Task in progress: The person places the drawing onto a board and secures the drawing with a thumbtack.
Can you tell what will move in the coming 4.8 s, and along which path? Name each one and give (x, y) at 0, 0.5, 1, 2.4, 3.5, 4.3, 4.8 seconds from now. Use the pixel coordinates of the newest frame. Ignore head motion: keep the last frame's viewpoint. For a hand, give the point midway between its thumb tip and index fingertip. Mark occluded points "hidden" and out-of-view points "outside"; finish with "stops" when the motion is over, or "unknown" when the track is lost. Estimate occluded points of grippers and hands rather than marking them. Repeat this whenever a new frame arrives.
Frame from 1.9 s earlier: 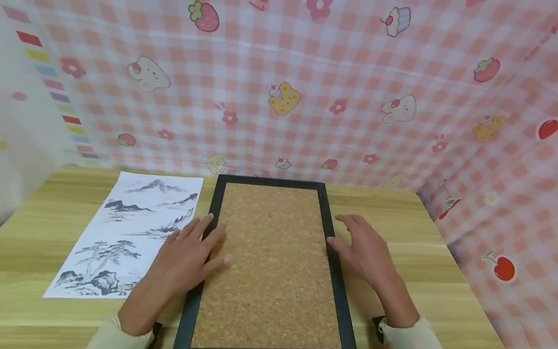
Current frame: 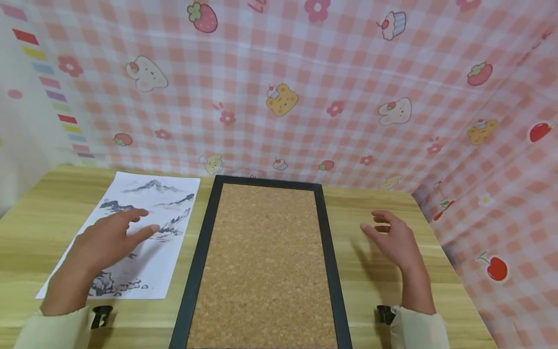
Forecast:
ink landscape drawing on white paper: (133, 229) (133, 229) (133, 229) (133, 229) (141, 229) (141, 226) (152, 220)
left hand: (158, 219) (139, 212) (116, 205) (96, 222) (93, 232) (95, 229) unknown

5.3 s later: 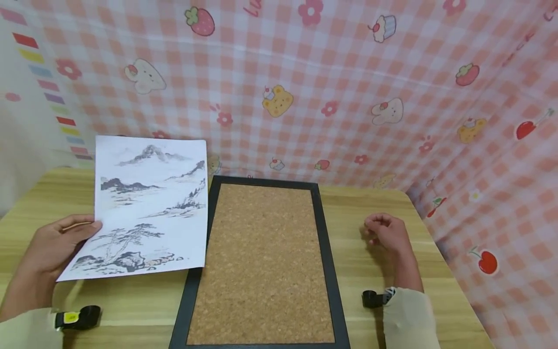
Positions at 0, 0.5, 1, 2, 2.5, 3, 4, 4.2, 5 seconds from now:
ink landscape drawing on white paper: (163, 214) (176, 207) (189, 213) (210, 224) (222, 234) (226, 238) (240, 243) (242, 244) (256, 246)
small metal thumbtack: (365, 224) (369, 225) (369, 221) (367, 209) (367, 207) (365, 206) (360, 200) (358, 198) (352, 192)
right hand: (360, 218) (363, 217) (363, 214) (361, 206) (362, 204) (360, 202) (354, 196) (353, 195) (348, 190)

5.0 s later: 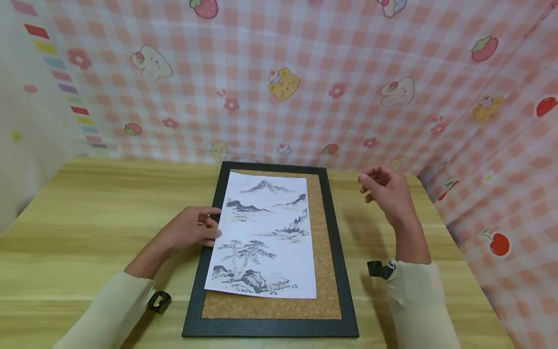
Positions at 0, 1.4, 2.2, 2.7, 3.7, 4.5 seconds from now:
small metal thumbtack: (360, 177) (341, 175) (334, 175) (325, 173) (309, 169) (298, 167)
right hand: (355, 175) (338, 173) (331, 173) (322, 172) (307, 170) (297, 168)

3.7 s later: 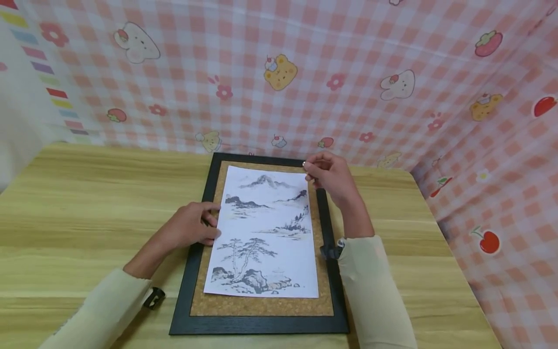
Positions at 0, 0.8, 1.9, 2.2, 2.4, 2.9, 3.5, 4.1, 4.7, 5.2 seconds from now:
small metal thumbtack: (304, 164) (293, 161) (278, 161) (278, 161) (276, 163) (273, 162) (270, 167) (269, 169) (271, 174) (271, 174)
right hand: (302, 165) (292, 163) (277, 162) (276, 163) (275, 163) (271, 163) (268, 166) (268, 169) (270, 173) (270, 174)

